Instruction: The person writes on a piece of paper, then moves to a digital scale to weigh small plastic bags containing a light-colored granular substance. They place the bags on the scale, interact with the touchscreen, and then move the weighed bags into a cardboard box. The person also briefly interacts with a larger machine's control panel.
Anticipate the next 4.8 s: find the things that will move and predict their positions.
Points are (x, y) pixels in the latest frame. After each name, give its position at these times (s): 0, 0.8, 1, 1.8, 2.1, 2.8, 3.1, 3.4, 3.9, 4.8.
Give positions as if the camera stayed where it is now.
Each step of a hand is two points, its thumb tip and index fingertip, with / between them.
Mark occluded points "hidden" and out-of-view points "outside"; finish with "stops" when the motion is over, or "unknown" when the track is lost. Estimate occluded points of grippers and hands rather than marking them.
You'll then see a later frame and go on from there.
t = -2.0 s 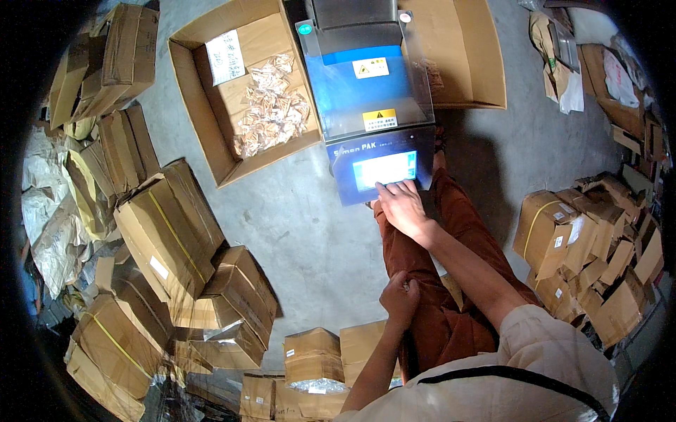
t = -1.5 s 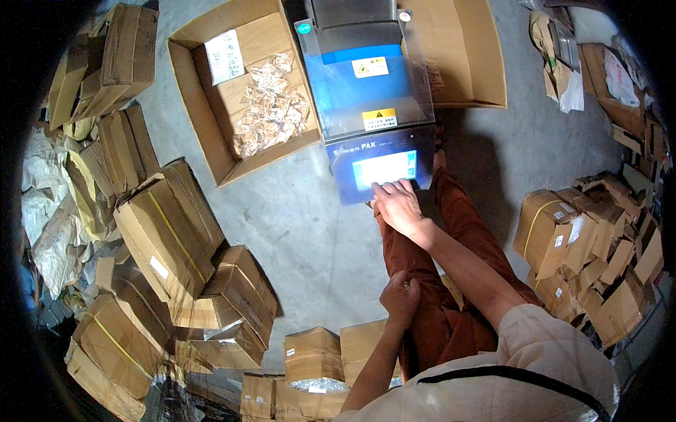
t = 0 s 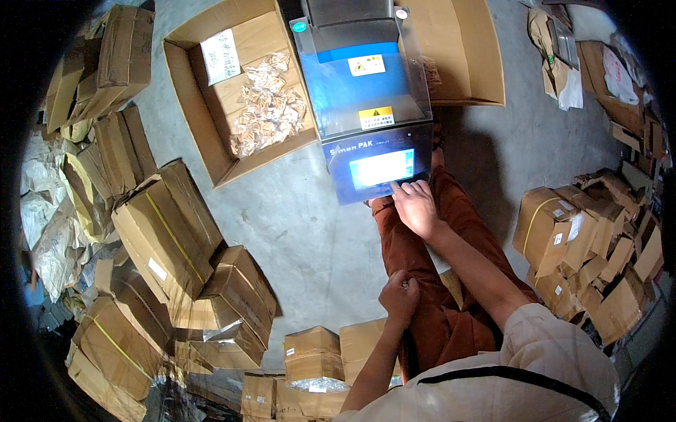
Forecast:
left hand: (410, 278)/(407, 277) (412, 278)/(408, 276) (411, 278)/(408, 277) (418, 275)/(414, 271) (420, 269)/(416, 266) (417, 263)/(413, 263) stops
right hand: (396, 196)/(394, 182) (396, 199)/(394, 185) (400, 195)/(398, 181) (391, 199)/(388, 186) (390, 201)/(387, 186) (391, 195)/(387, 179) (383, 199)/(378, 182) (382, 202)/(376, 186) (384, 200)/(377, 184) (378, 199)/(374, 182)

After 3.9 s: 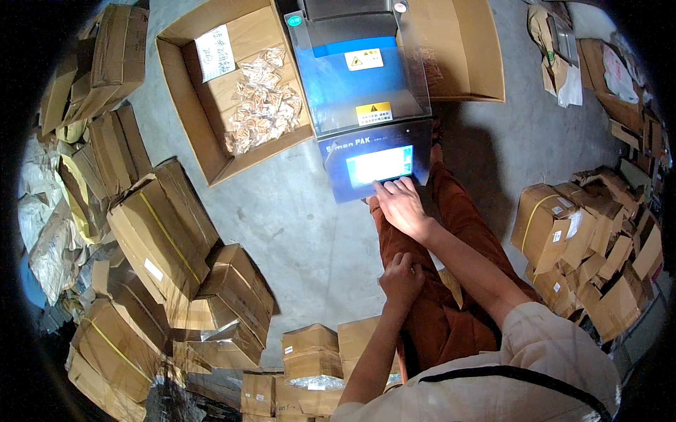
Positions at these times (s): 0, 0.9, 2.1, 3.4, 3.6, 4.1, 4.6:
clear bags of light wooden pieces: hidden hidden hidden (433, 85) (464, 75) (447, 16) (442, 49)
left hand: (416, 263)/(411, 261) (415, 263)/(410, 263) (417, 258)/(412, 258) (475, 207)/(472, 207) (483, 197)/(481, 198) (461, 217)/(457, 215) (462, 211)/(457, 208)
right hand: (382, 198)/(375, 181) (376, 196)/(372, 179) (437, 172)/(435, 166) (439, 89)/(430, 78) (456, 77)/(450, 66) (467, 16)/(415, 4) (439, 47)/(416, 42)

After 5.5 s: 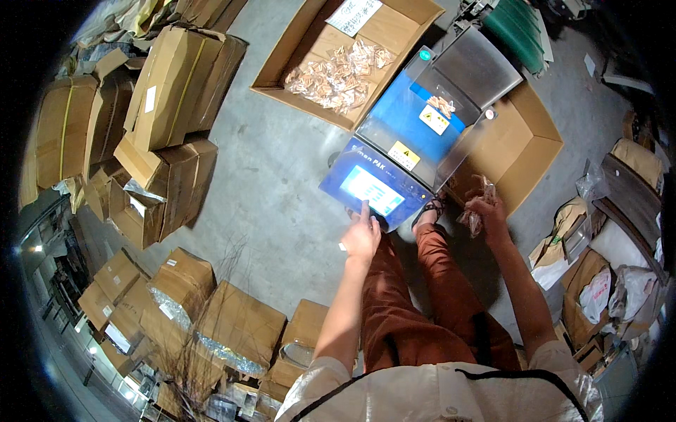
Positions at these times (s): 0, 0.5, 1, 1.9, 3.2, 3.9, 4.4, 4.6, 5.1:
clear bags of light wooden pieces: (476, 206) (474, 202) (475, 203) (479, 170) (481, 164) (474, 169) (472, 172) (477, 173) (486, 163)
left hand: (372, 220)/(364, 202) (376, 242)/(362, 220) (376, 222)/(364, 201) (385, 280)/(375, 268) (399, 284)/(395, 281) (396, 279)/(394, 276) stops
right hand: (473, 202)/(474, 179) (469, 199)/(473, 176) (468, 200)/(474, 176) (484, 179)/(480, 151) (488, 156)/(478, 158) (471, 183)/(473, 169) (470, 188)/(471, 175) (477, 183)/(476, 175) (491, 159)/(488, 158)

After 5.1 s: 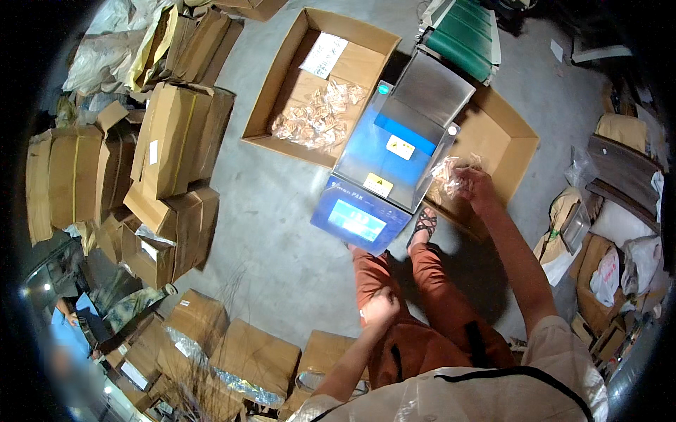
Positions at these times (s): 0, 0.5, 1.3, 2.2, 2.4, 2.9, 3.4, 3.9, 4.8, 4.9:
clear bags of light wooden pieces: (454, 176) (450, 184) (481, 200) (473, 245) (472, 236) (440, 187) (430, 186) (433, 199) stops
left hand: (392, 297)/(389, 292) (391, 292)/(386, 288) (396, 292)/(391, 289) (400, 285)/(394, 280) (389, 282)/(385, 274) (345, 281)/(342, 273) (325, 293)/(324, 284) (324, 300)/(324, 292) stops
right hand: (458, 172)/(456, 172) (457, 186)/(453, 177) (478, 179)/(471, 191) (462, 241)/(460, 231) (459, 237)/(459, 217) (450, 171)/(443, 167) (429, 172)/(422, 172) (435, 197)/(432, 194) (434, 198)/(431, 192) (430, 195)/(427, 189)

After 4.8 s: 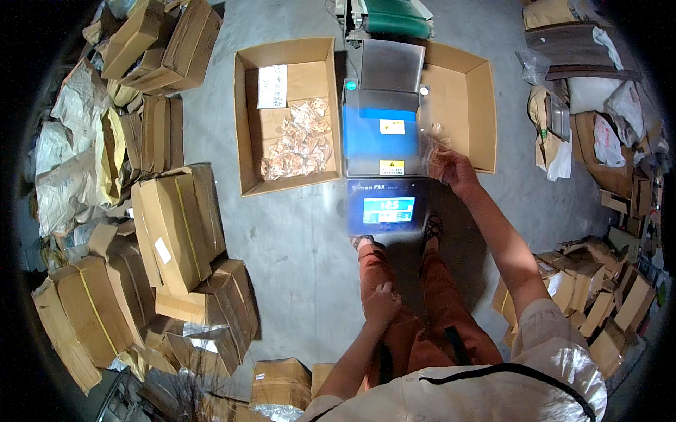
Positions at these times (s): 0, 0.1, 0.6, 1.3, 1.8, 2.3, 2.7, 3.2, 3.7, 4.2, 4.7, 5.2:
clear bags of light wooden pieces: (435, 154) (438, 156) (391, 108) (391, 108) (391, 108) hidden hidden hidden hidden hidden hidden hidden
small clear bag of wooden pieces: hidden hidden hidden (434, 141) (459, 130) (419, 110) (365, 142) (365, 142) (365, 142) (365, 142) (365, 142) hidden
small clear bag of wooden pieces: hidden hidden hidden (449, 127) (449, 127) (449, 127) (433, 157) (438, 160) (436, 157) (467, 138) (381, 126) (339, 136)
left hand: (394, 292)/(390, 288) (394, 293)/(390, 288) (392, 288)/(388, 280) (430, 288)/(422, 283) (433, 283)/(427, 277) (420, 273)/(416, 267) (417, 280)/(412, 275) (422, 271)/(418, 268) (425, 272)/(418, 268) (421, 268)/(418, 265) (418, 273)/(415, 270) (426, 264)/(422, 261)
right hand: (442, 152)/(436, 149) (438, 152)/(432, 149) (443, 122)/(440, 120) (433, 158)/(433, 139) (448, 145)/(447, 142) (445, 116)/(432, 103) (439, 150)/(435, 141) (439, 167)/(440, 161) (436, 160)/(439, 157) (473, 143)/(470, 137) (441, 118)/(436, 114) (430, 143)/(428, 137)

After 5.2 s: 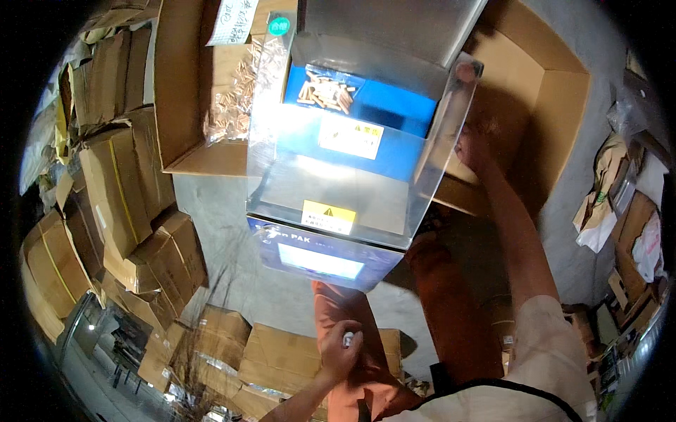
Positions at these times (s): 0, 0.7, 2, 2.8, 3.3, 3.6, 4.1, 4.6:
small clear bag of wooden pieces: (482, 172) (482, 172) (461, 152) (479, 220) (474, 177) (477, 142) (417, 108) (325, 89)
left hand: (359, 333)/(356, 325) (346, 332)/(345, 325) (360, 328)/(359, 323) (335, 325)/(335, 319) (341, 331)/(338, 322) (351, 322)/(348, 313) (347, 324)/(346, 316) (341, 330)/(345, 323)
right hand: (458, 142)/(458, 132) (521, 153)/(515, 147) (459, 149)/(459, 140) (484, 202)/(484, 197) (471, 155)/(470, 164) (464, 144)/(467, 141) (478, 137)/(484, 115) (440, 325)/(439, 312)

